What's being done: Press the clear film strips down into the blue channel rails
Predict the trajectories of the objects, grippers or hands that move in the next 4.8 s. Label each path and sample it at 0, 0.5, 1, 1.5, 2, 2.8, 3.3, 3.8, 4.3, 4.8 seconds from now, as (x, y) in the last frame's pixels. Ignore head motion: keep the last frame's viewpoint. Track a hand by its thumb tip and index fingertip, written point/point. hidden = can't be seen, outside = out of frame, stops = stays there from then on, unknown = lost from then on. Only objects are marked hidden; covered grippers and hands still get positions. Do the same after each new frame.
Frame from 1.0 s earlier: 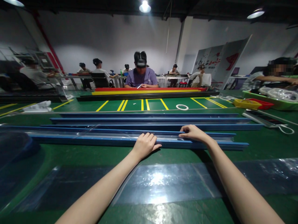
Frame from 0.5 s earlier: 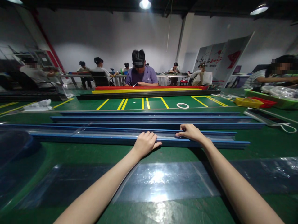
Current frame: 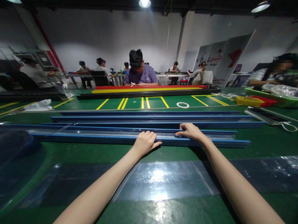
right hand: (175, 134)/(183, 133) (175, 134)/(183, 133) (175, 134)/(183, 133) (176, 134)/(183, 133) (176, 134)/(183, 133) (176, 133)/(180, 132) (176, 134)/(180, 132) (176, 134)/(180, 132) (169, 133)/(168, 131) (177, 132)/(173, 131)

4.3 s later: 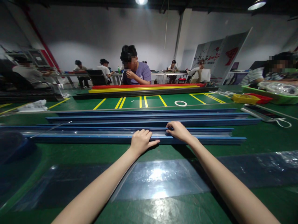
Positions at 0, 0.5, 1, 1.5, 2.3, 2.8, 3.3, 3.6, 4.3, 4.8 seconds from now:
long blue channel rail lined with clear film: (129, 136) (132, 135) (143, 135) stops
right hand: (167, 131)/(166, 130) (174, 131)/(171, 130) (191, 131)/(187, 131) (179, 131)/(179, 130) (171, 131)/(173, 130) stops

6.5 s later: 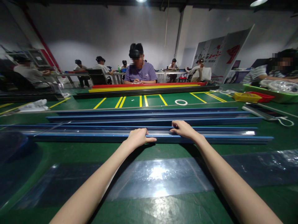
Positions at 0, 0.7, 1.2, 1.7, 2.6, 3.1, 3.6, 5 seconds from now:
long blue channel rail lined with clear film: (145, 135) (144, 135) (152, 134) (158, 135) (158, 135) (158, 135) (158, 135) (164, 134)
right hand: (171, 130)/(174, 130) (172, 130)/(174, 129) (184, 130)/(186, 130) (188, 131)/(189, 130) (174, 131)/(175, 129) (173, 131)/(175, 130) (173, 131)/(175, 130) (184, 130)/(186, 130)

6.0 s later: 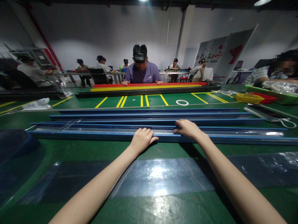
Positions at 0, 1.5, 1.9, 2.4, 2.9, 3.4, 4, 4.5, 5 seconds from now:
long blue channel rail lined with clear film: (165, 134) (171, 134) stops
right hand: (176, 131)/(177, 128) (183, 131)/(183, 128) (175, 130)/(176, 128) (175, 130)/(177, 128) (175, 130)/(177, 128) (175, 130)/(176, 128) (175, 130)/(176, 129) (176, 129)/(177, 128) (179, 130)/(180, 129)

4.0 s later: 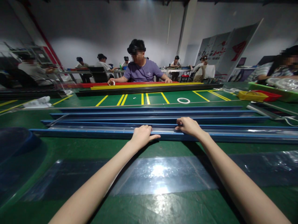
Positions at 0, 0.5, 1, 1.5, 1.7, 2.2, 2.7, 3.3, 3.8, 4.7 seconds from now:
long blue channel rail lined with clear film: (171, 133) (172, 132) (173, 132) (178, 133) (178, 132) (178, 133) (178, 133) (178, 134) (184, 133) (185, 134)
right hand: (176, 128)/(178, 127) (177, 128)/(178, 127) (180, 128)/(181, 127) (192, 128)/(194, 128) (191, 129)/(193, 128) (177, 126)/(178, 123) (171, 127)/(173, 126) (171, 128)/(174, 127) (183, 129)/(185, 127) (179, 129)/(181, 127)

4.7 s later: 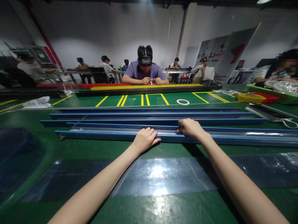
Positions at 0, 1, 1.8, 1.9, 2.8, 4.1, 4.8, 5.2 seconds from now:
left hand: (161, 140)/(154, 137) (161, 139)/(153, 138) (160, 139)/(153, 137) (160, 139)/(154, 137) (161, 138)/(150, 135) stops

